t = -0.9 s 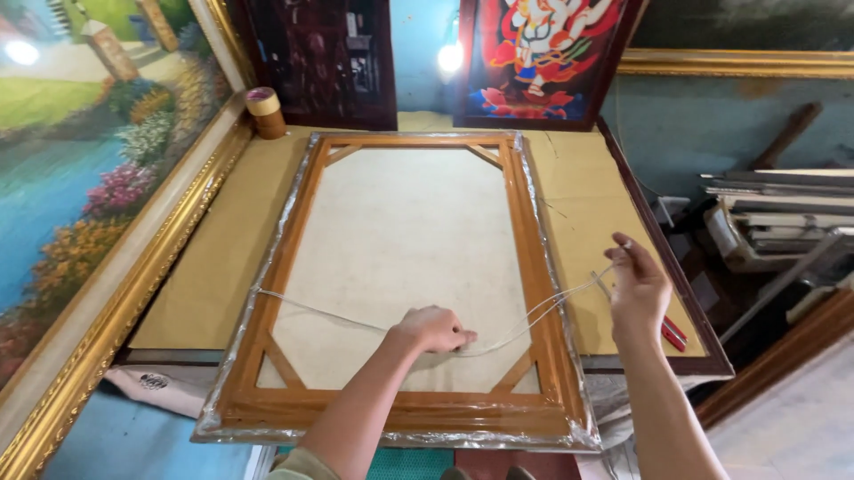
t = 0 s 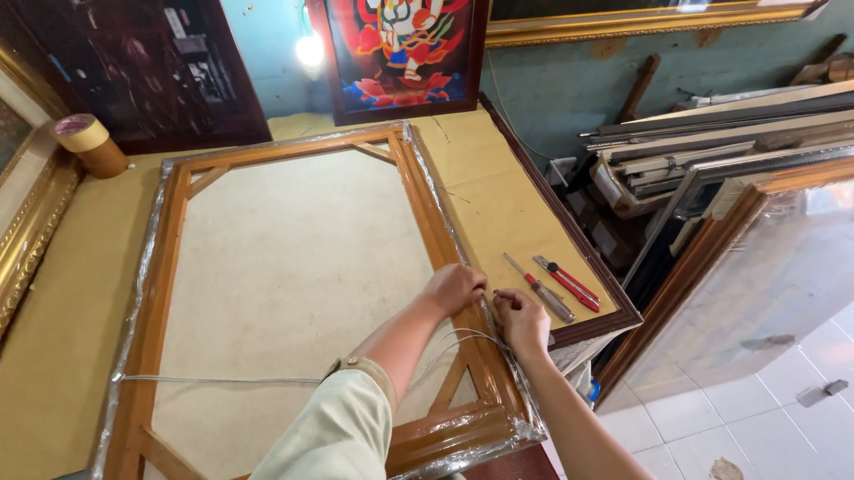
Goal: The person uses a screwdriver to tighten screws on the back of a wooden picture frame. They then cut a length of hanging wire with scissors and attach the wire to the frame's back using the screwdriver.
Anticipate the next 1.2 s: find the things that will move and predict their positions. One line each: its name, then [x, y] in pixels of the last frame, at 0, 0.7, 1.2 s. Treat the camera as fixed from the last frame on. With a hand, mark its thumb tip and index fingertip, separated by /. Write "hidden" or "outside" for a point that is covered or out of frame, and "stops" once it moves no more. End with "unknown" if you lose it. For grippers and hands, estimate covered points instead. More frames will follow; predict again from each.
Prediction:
silver hanging wire: [418, 381] [403, 389] [400, 390]
right hand: [495, 300]/[496, 295] [476, 298]/[494, 286] [475, 297]/[493, 284]

